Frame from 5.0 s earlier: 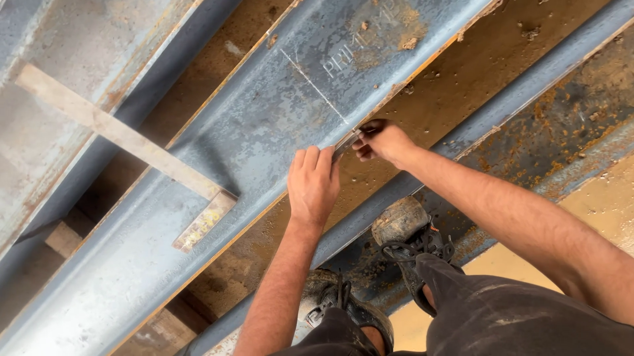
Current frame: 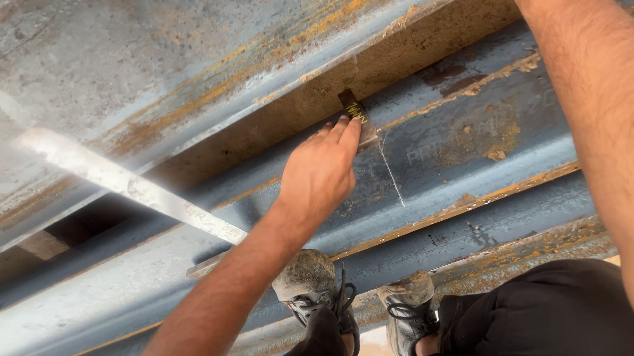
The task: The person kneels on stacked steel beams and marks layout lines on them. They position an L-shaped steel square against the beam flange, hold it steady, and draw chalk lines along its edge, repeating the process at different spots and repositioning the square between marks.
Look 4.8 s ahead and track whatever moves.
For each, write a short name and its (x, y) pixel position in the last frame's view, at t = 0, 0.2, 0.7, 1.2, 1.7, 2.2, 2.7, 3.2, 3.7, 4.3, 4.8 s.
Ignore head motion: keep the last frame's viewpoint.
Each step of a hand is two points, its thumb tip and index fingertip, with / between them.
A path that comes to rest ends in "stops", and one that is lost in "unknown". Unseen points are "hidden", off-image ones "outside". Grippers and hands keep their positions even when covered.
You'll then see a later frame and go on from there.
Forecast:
large steel L-square: (163, 201) (163, 201) (163, 201) (163, 201) (163, 201) (163, 201) (163, 201) (163, 201) (156, 207) (151, 348) outside
small steel square with yellow KAMAL lettering: (355, 112) (355, 120) (353, 128) (351, 124) (351, 128) (350, 119) (354, 139) (295, 279) (330, 288) (291, 341) outside
white chalk stick: hidden hidden (353, 107) (355, 103) (371, 99) (388, 129) (409, 202) hidden hidden hidden hidden
left hand: (339, 156)/(351, 123) (342, 158)/(353, 127) (338, 161)/(346, 135) (337, 158)/(346, 131) (337, 159)/(345, 135) (337, 153)/(347, 128) (342, 151)/(340, 143) (244, 289)/(213, 254) (211, 238)/(201, 238) outside unknown

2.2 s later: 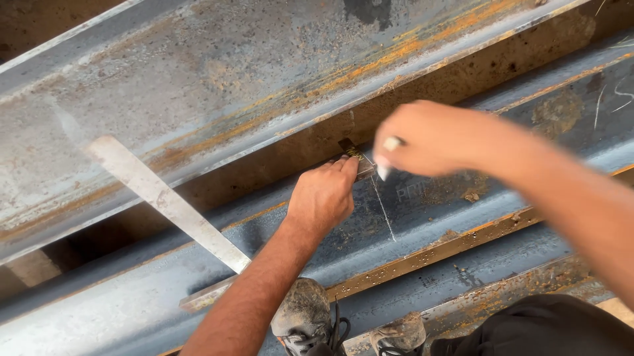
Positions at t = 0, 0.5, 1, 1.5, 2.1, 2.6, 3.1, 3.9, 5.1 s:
large steel L-square: (183, 216) (183, 216) (183, 216) (167, 231) outside outside outside hidden hidden
small steel square with yellow KAMAL lettering: (353, 153) (355, 170) (311, 285) (340, 296) (303, 349) outside outside hidden hidden
white chalk stick: (386, 160) (407, 218) hidden hidden hidden hidden hidden hidden hidden
left hand: (341, 182)/(350, 160) (345, 180)/(343, 174) (262, 297)/(240, 262) (218, 262)/(207, 263) outside unknown
right hand: (383, 161)/(377, 164) (407, 226)/(403, 208) (347, 295)/(366, 281) (373, 316)/(393, 303) outside outside unknown

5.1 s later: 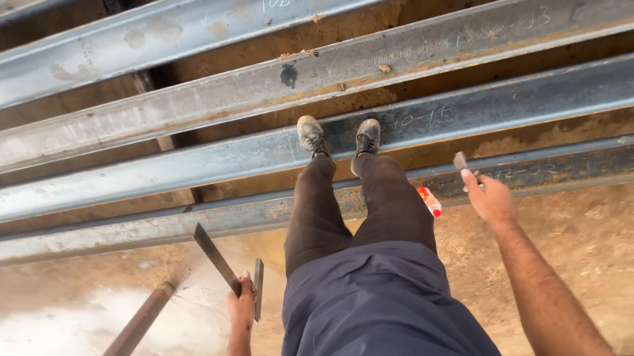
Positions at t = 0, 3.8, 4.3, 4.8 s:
large steel L-square: (220, 262) (261, 85) (298, 86) (302, 88)
small steel square with yellow KAMAL lettering: (463, 166) hidden hidden (386, 53)
white chalk stick: (481, 186) hidden (333, 58) (328, 63)
left hand: (245, 272)/(250, 286) (240, 83)/(250, 82) (288, 87)/(283, 81) (295, 91)/(292, 87)
right hand: (465, 173)/(471, 186) (283, 62)/(288, 70) (324, 64)/(325, 63) (319, 67)/(323, 65)

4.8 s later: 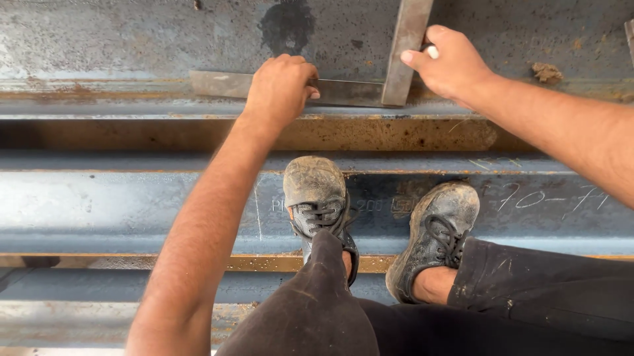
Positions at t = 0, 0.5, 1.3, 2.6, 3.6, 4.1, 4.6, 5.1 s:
large steel L-square: (337, 92) (336, 95) (326, 95) (322, 94) (322, 96) (325, 93) (338, 97) (333, 93)
white chalk stick: (432, 52) (408, 47) hidden hidden hidden hidden (459, 38) (418, 11)
left hand: (318, 94)/(313, 80) (312, 99)/(307, 89) (303, 101)/(301, 85) (302, 97)/(300, 86) (305, 99)/(301, 88) (308, 96)/(302, 87) (318, 124)/(319, 84) (311, 122)/(312, 80)
right hand: (404, 55)/(414, 54) (394, 60)/(415, 62) (359, 88)/(360, 80) (354, 89)/(359, 80) (354, 95)/(360, 82) (354, 87)/(361, 75) (459, 16)/(456, 14) (432, 13)/(432, 9)

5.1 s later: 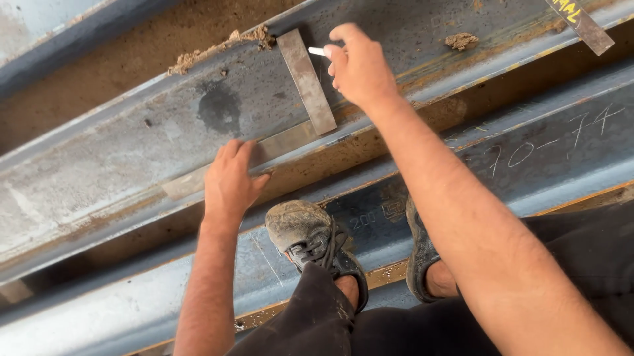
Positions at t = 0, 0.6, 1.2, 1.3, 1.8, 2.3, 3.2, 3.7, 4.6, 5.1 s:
large steel L-square: (277, 144) (279, 146) (278, 142) (277, 144) (278, 143) (279, 141) (240, 150) (275, 75) (331, 60) (340, 38)
white chalk stick: (317, 51) (311, 41) (338, 125) (335, 102) (302, 35) (326, 94) (371, 19) (380, 99) (391, 184) (403, 175)
left hand: (268, 176)/(253, 142) (266, 177)/(253, 143) (266, 176)/(251, 140) (266, 176)/(251, 141) (267, 176)/(251, 141) (268, 174)/(252, 141) (203, 161)/(197, 149) (210, 60)/(181, 9) (312, 165)/(313, 138) (323, 160)/(324, 145)
right hand: (329, 48)/(330, 43) (315, 48)/(317, 41) (343, 120)/(352, 128) (345, 98)/(351, 107) (312, 42)/(310, 35) (331, 101)/(335, 107) (321, 39)/(334, 21) (345, 155)/(394, 152) (343, 157)/(351, 164) (359, 145)/(370, 151)

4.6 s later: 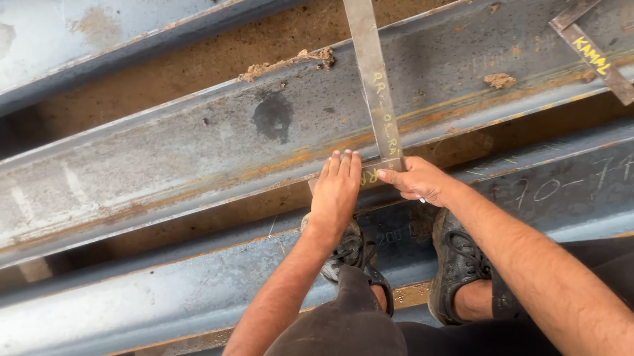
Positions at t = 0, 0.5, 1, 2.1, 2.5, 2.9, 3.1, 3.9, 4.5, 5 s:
large steel L-square: (375, 84) (388, 66) (220, 67) (170, 151) (264, 95) (318, 86) (329, 83) (333, 91) (325, 85) (328, 87)
white chalk stick: (423, 200) (437, 191) (475, 7) outside (378, 86) (396, 194) (396, 199) (390, 200) hidden hidden
left hand: (349, 177)/(352, 152) (362, 172)/(364, 158) (291, 186)/(278, 177) (247, 215)/(234, 214) (290, 202)/(278, 183) (316, 192)/(311, 164) (323, 193)/(322, 163) (315, 187)/(319, 163) (323, 190)/(320, 166) (321, 190)/(317, 172)
right hand: (379, 171)/(385, 179) (396, 161)/(405, 168) (435, 13)/(449, 16) outside (344, 114)/(361, 116) (347, 183)/(339, 185) (352, 174)/(349, 178) (347, 175)/(345, 183) (343, 163)/(344, 169) (340, 164)/(343, 171)

